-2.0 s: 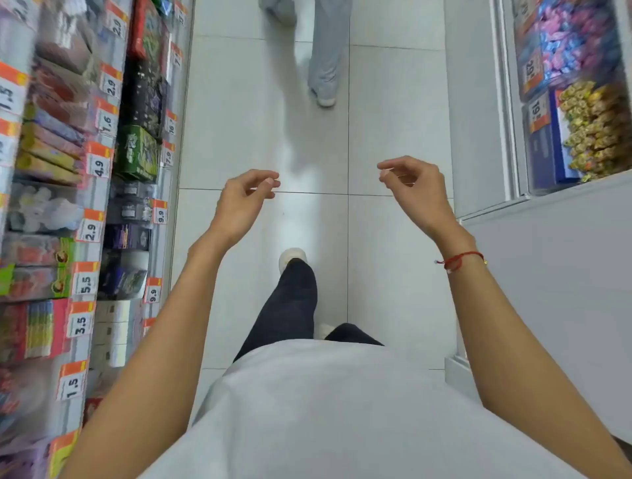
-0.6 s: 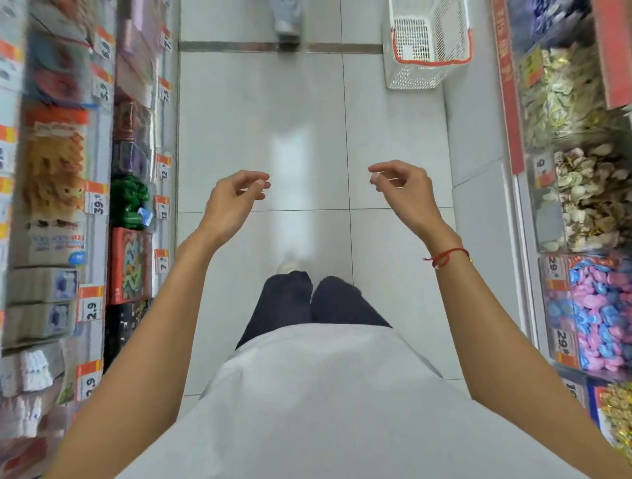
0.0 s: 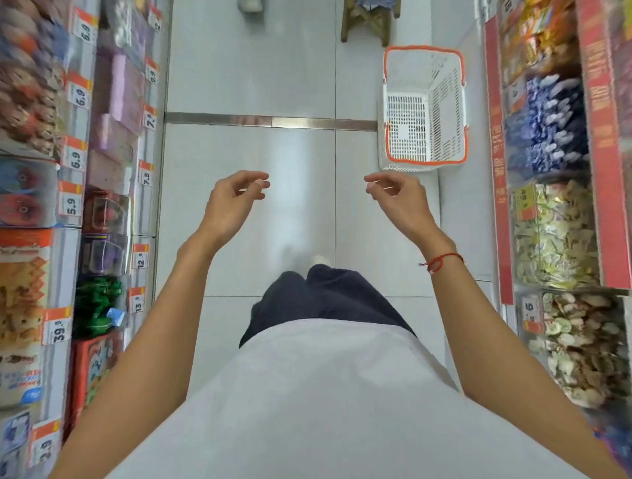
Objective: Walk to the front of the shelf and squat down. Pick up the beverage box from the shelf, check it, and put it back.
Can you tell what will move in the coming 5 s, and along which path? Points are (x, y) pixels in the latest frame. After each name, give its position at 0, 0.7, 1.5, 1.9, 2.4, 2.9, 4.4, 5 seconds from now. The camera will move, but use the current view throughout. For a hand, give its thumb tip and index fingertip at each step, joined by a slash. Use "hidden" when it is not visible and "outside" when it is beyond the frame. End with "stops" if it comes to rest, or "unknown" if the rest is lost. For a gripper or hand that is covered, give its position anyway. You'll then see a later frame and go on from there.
left hand: (258, 181)/(269, 177) outside outside outside outside outside outside outside
right hand: (370, 184)/(364, 181) outside outside outside outside outside outside outside

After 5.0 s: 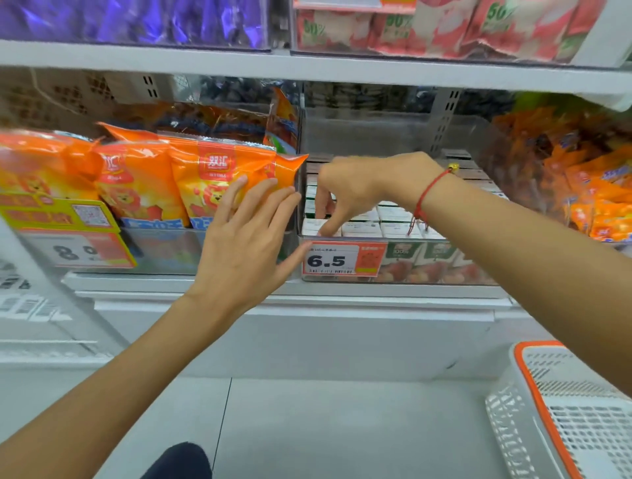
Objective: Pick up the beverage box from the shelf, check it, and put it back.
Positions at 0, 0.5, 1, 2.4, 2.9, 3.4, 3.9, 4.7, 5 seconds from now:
small apple juice carton: (319, 228) (347, 187) (383, 303) (377, 297) (397, 313) (402, 301) (401, 314) (401, 301) (397, 316)
left hand: (309, 240)/(285, 197) (333, 224)/(314, 167) (390, 293)/(399, 294) (372, 285)/(375, 283) (414, 300)/(409, 291) (406, 284)/(407, 283) (405, 305)/(406, 279) (394, 288)/(385, 243) (385, 280)/(385, 277)
right hand: (312, 235)/(324, 225) (354, 169)/(356, 158) (400, 261)/(380, 261) (389, 333)/(387, 281) (418, 304)/(412, 292) (405, 322)/(402, 280) (424, 298)/(418, 286) (417, 316)/(420, 274) (425, 310)/(411, 291)

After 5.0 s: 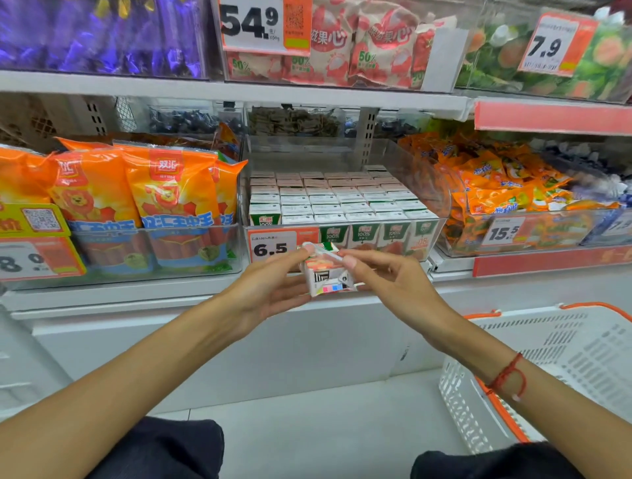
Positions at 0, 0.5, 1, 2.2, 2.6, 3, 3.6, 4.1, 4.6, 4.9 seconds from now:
small apple juice carton: (327, 272) (328, 263) (325, 264) (346, 258) (307, 199) (261, 200) (264, 221) stops
small apple juice carton: (265, 214) (265, 214) (265, 214) (265, 214) (265, 214) (265, 214) (265, 214) (266, 211) (280, 177) (321, 253)
left hand: (315, 247)/(318, 250) (319, 248)/(314, 241) (331, 244)/(335, 248) (351, 277)/(354, 237) (241, 204)/(238, 186) (254, 238)/(239, 194) (253, 233)/(239, 190) (253, 233)/(239, 190) (254, 236)/(241, 191) (299, 234)/(302, 205)
right hand: (344, 258)/(335, 250) (344, 260)/(331, 257) (323, 296)/(328, 250) (350, 279)/(353, 241) (309, 211)/(312, 166) (264, 203)/(258, 174) (272, 199)/(264, 193) (267, 215)/(264, 202) (288, 164)/(280, 145) (322, 218)/(322, 195)

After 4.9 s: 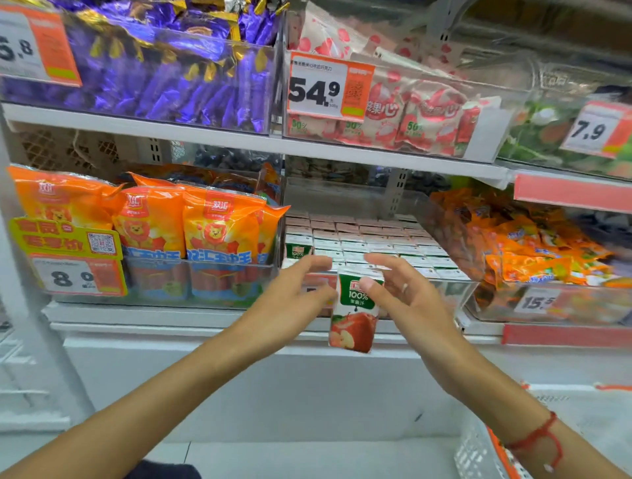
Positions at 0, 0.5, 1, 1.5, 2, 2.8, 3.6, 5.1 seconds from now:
small apple juice carton: (355, 310) (357, 340) (349, 327) (346, 335) (349, 327) (353, 326) (342, 331) (349, 323)
left hand: (334, 287)/(339, 258) (360, 319)/(363, 309) (348, 308)/(341, 300) (357, 311)/(355, 314) (354, 309)/(353, 297) (349, 312)/(355, 296) (353, 317)/(350, 300) (345, 296)/(342, 316)
right hand: (360, 276)/(362, 254) (375, 322)/(360, 321) (359, 332)/(350, 307) (344, 344)/(354, 296) (345, 366)/(335, 337) (364, 321)/(348, 309) (347, 345)/(350, 317) (367, 319)/(355, 297)

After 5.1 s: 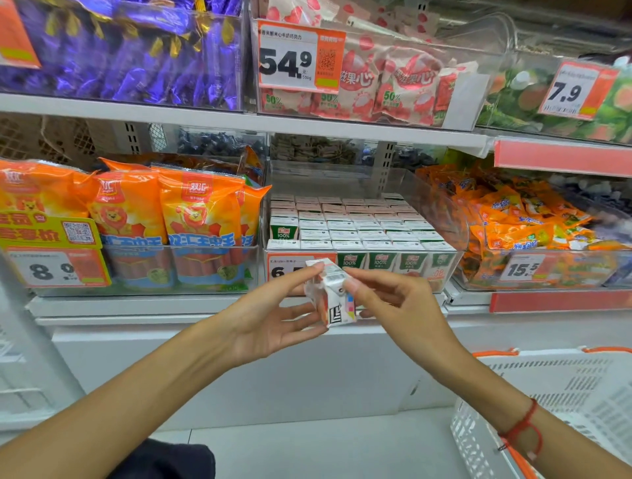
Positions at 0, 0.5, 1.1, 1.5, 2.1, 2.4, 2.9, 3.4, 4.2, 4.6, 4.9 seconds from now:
small apple juice carton: (332, 293) (330, 296) (329, 278) (336, 266) (287, 201) (282, 220) (283, 233) stops
small apple juice carton: (284, 228) (284, 228) (284, 228) (284, 228) (284, 228) (284, 228) (284, 228) (285, 225) (326, 212) (352, 311) (334, 309)
left hand: (328, 269)/(329, 291) (331, 276)/(326, 285) (330, 277)/(327, 267) (336, 276)/(329, 233) (271, 249)/(264, 214) (274, 253)/(260, 212) (275, 251)/(262, 212) (276, 252)/(262, 212) (285, 239)/(277, 206) (354, 310)/(357, 298) (340, 310)/(344, 304)
right hand: (349, 287)/(338, 269) (355, 275)/(332, 281) (331, 306)/(343, 270) (334, 279)/(333, 235) (288, 203)/(290, 184) (284, 222)/(279, 202) (289, 227)/(281, 223) (280, 228)/(282, 219) (327, 178)/(319, 170) (358, 271)/(352, 261) (354, 301)/(340, 303)

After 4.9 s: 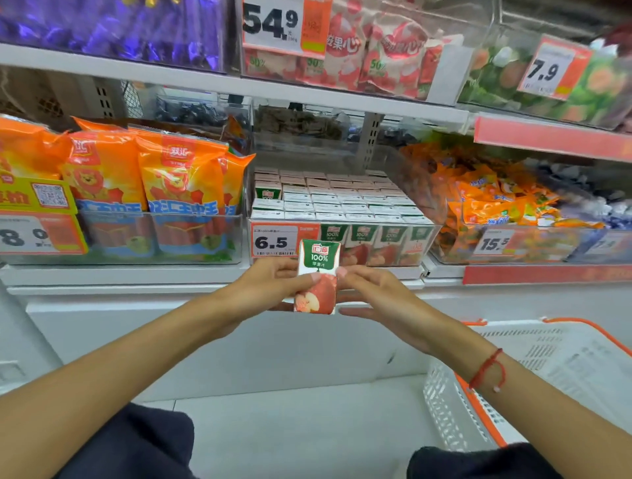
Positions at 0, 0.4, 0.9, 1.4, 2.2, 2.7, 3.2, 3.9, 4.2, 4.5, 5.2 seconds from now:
small apple juice carton: (317, 277) (323, 272) (316, 264) (312, 275) (324, 274) (320, 272) (311, 258) (320, 260) (313, 251) (322, 270) (322, 253)
left hand: (322, 277)/(326, 272) (319, 259)/(329, 262) (309, 250)/(318, 249) (323, 261)/(322, 257) (325, 263)/(325, 258) (325, 257)/(330, 256) (324, 282)/(316, 227) (332, 273)/(325, 227) (312, 239)/(303, 225) (313, 241)/(308, 289) (324, 253)/(313, 220)
right hand: (336, 269)/(322, 271) (333, 252)/(323, 260) (322, 289)/(323, 254) (323, 287)/(323, 269) (314, 292)/(338, 269) (314, 291)/(326, 261) (332, 260)/(321, 268) (346, 254)/(327, 252) (324, 271)/(319, 232) (335, 240)/(323, 259) (329, 267)/(332, 240)

